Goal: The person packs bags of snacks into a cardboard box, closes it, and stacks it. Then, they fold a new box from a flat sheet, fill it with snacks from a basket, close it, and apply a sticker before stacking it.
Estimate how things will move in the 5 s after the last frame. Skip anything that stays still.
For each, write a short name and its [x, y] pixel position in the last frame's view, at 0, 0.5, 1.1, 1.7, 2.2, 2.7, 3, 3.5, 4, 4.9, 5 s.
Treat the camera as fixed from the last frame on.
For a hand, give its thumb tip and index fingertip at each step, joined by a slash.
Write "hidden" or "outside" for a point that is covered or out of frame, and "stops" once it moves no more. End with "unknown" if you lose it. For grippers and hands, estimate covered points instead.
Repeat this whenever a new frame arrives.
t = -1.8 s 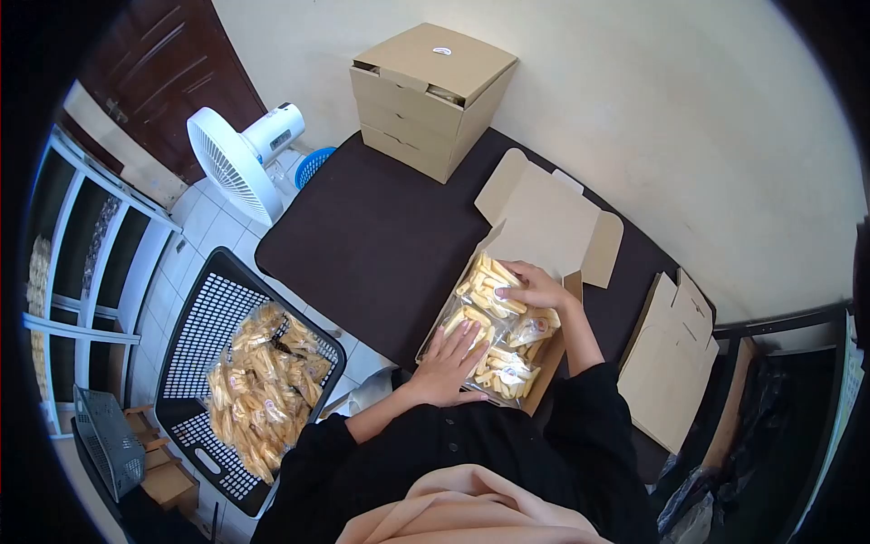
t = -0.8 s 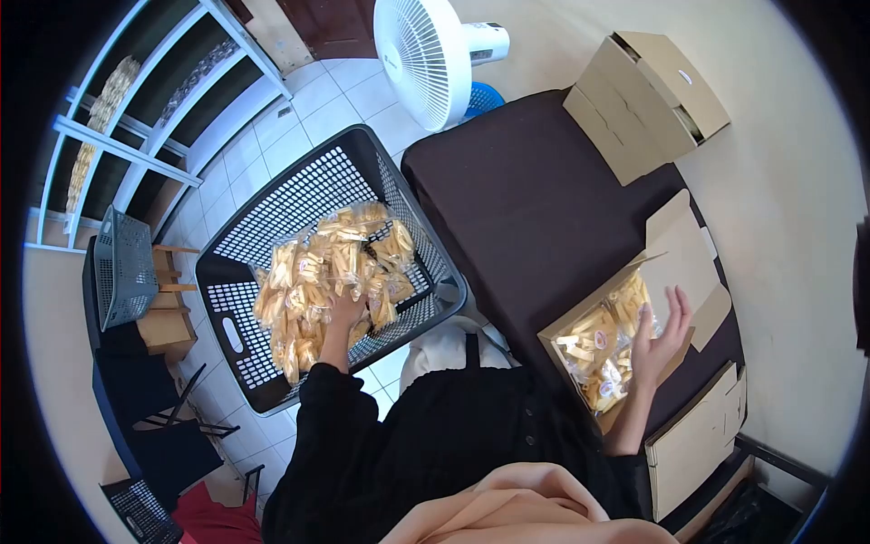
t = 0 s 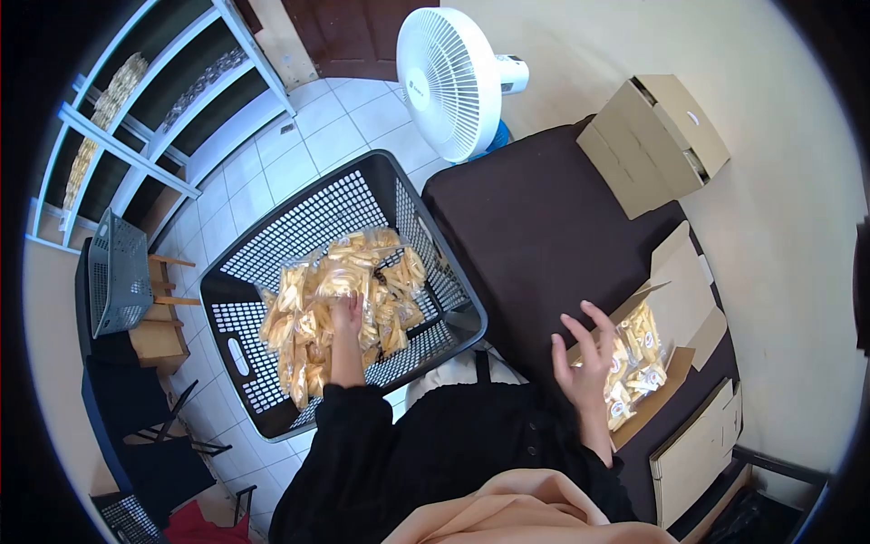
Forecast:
clear bag of snack sticks: [340, 280] [524, 370] [667, 373] [659, 366] [652, 371] stops
clear bag of snack sticks: hidden hidden hidden hidden hidden hidden [384, 338] [383, 330] [405, 310] [614, 361] [615, 366]
left hand: [343, 292]/[344, 290] [509, 348]/[506, 347] [664, 373]/[670, 352] [637, 377]/[653, 347] [643, 364]/[664, 325] [406, 304]/[394, 297] [400, 334]/[396, 331] [409, 338]/[374, 333] [425, 316]/[424, 310] [646, 398]/[644, 365] [639, 406]/[640, 367]
right hand: [561, 337]/[566, 319] [554, 410]/[558, 363] [668, 378]/[690, 386] [654, 369]/[674, 355] [649, 371]/[673, 355] [602, 367]/[617, 346] [564, 351]/[570, 331] [551, 345]/[555, 325] [564, 366]/[573, 349] [631, 417]/[648, 396] [635, 413]/[650, 395]

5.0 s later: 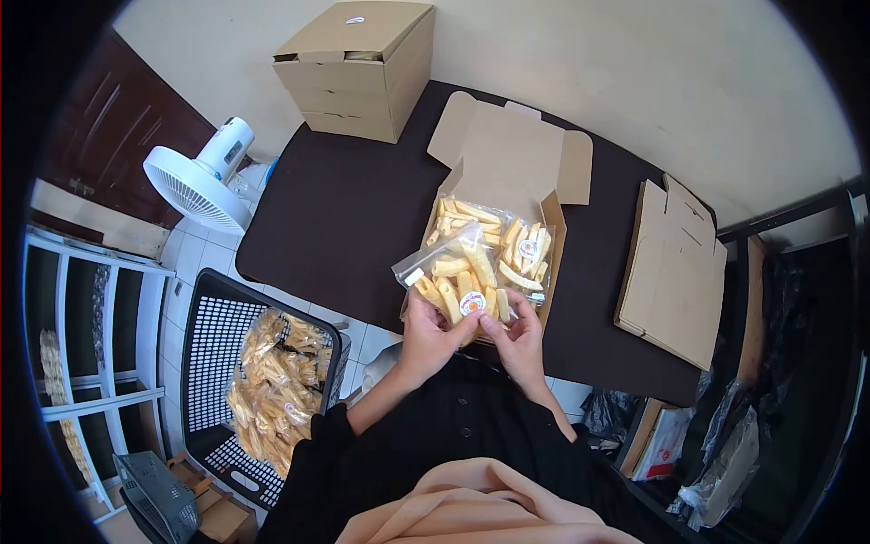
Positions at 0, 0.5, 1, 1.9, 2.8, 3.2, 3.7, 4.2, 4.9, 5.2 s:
clear bag of snack sticks: [457, 282] [503, 299] [496, 320] [498, 324] [498, 324] [498, 324] [498, 324] [498, 324] [498, 324] hidden
left hand: [477, 311]/[446, 274] [466, 275]/[427, 221] [487, 311]/[489, 261] [461, 173]/[419, 158] [449, 143]/[440, 142] [452, 158]/[449, 150] [453, 155]/[446, 145] [427, 217]/[427, 201] [427, 264]/[439, 208] [437, 325]/[428, 242]
right hand: [481, 319]/[495, 286] [538, 294]/[550, 268] [507, 319]/[521, 274] [576, 198]/[598, 200] [577, 189]/[575, 192] [563, 195]/[569, 197] [572, 192]/[581, 194] [561, 262]/[564, 256] [543, 285]/[564, 255] [521, 331]/[571, 275]

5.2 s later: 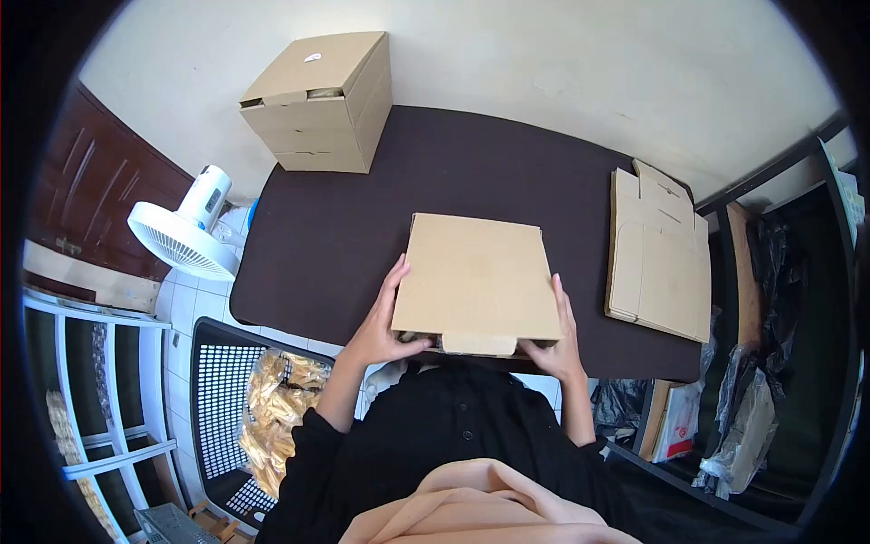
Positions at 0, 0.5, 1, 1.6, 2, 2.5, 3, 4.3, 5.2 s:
left hand: [431, 343]/[411, 265] [438, 335]/[410, 292] [440, 353]/[411, 295] [433, 338]/[413, 294] [469, 283]/[468, 247] [436, 292]/[422, 251] [293, 109]/[286, 78] [305, 112]/[301, 98] [351, 110]/[300, 86]
right hand: [513, 337]/[553, 275] [492, 356]/[521, 308] [492, 356]/[518, 310] [497, 349]/[518, 314] [476, 289]/[490, 253] [507, 300]/[529, 265] [510, 308]/[536, 275] [349, 125]/[336, 93] [351, 56]/[386, 39]

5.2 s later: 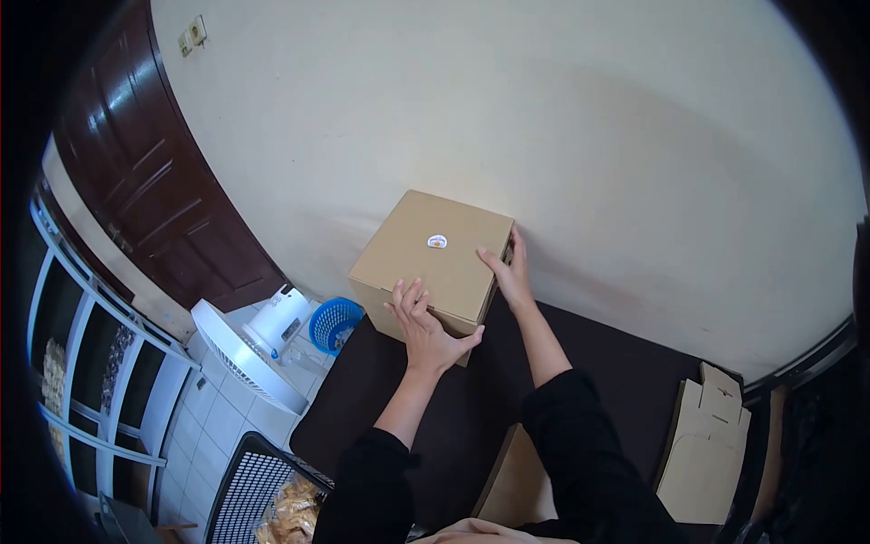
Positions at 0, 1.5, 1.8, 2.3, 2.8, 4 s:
left hand: [474, 324]/[429, 291] [446, 463]/[409, 447] [436, 456]/[405, 442] [439, 457]/[408, 443] [431, 465]/[408, 444] [446, 473]/[440, 461]

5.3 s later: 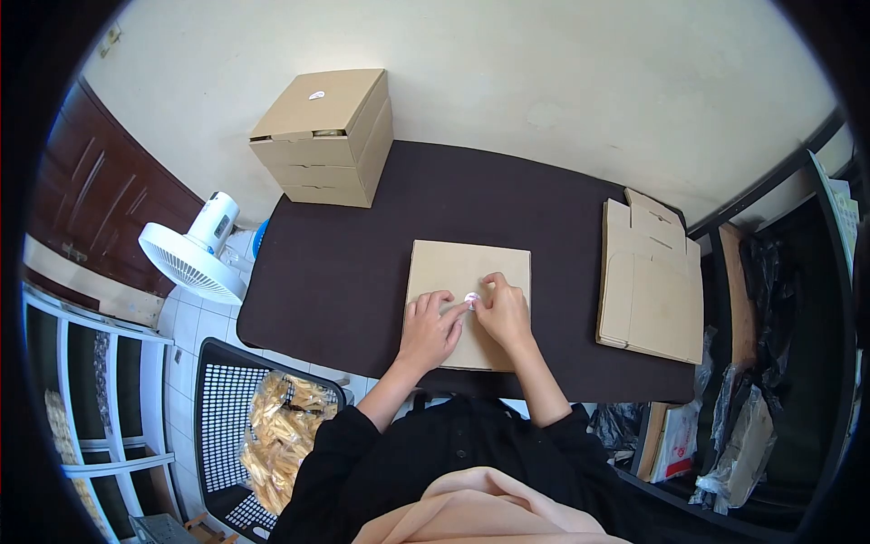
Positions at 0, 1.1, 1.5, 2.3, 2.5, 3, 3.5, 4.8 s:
cardboard snack box with hinged lid: [468, 305] [468, 305] [468, 305] [423, 178] [423, 167] stops
small round white sticker: [472, 301] [472, 301] [472, 298] [427, 163] [427, 153] stops
flat cardboard box sheet: [651, 280] [651, 280] [651, 280] [651, 280] [651, 280] [651, 280] [651, 283] [532, 312]
left hand: [458, 324]/[467, 303] [470, 343]/[469, 308] [462, 343]/[457, 301] [387, 219]/[352, 204] [410, 221]/[374, 207] [445, 261]/[415, 227] [513, 358]/[518, 324] [456, 338]/[454, 311]
right hand: [474, 301]/[489, 278] [481, 299]/[526, 260] [502, 288]/[539, 265] [452, 227]/[476, 195] [453, 209]/[472, 185] [584, 280]/[612, 260] [601, 326]/[636, 318] [536, 380]/[546, 365]

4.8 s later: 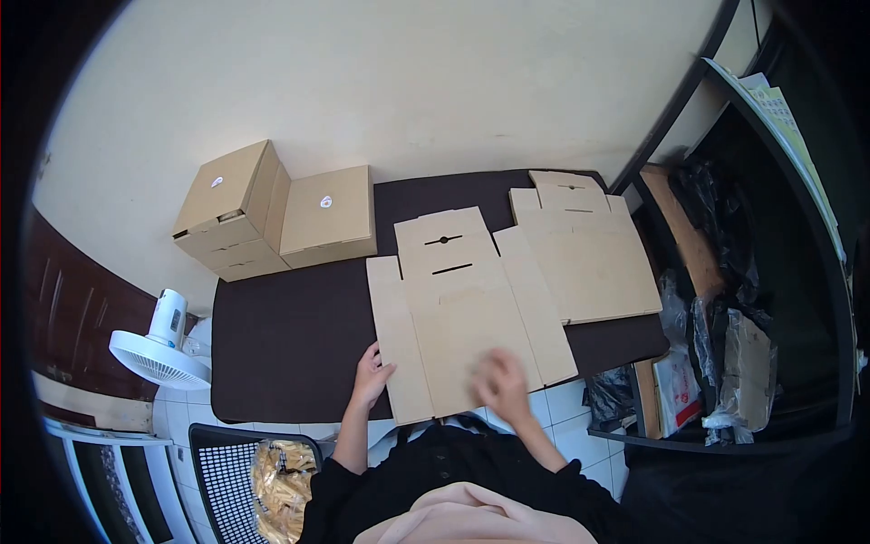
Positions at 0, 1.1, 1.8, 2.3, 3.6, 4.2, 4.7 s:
flat cardboard box sheet: [465, 320] [432, 371] [431, 376] [446, 335] [444, 382] [373, 502] [356, 259]
left hand: [394, 365]/[386, 341] [359, 429]/[347, 392] [359, 431]/[355, 420] [367, 378]/[354, 368] [412, 496]/[403, 473] outside [220, 458]/[220, 400]
right hand: [477, 382]/[482, 366] [503, 397]/[527, 369] [510, 392]/[524, 375] [521, 354]/[535, 342] [542, 439]/[545, 420] [330, 468]/[265, 461] [717, 0]/outside

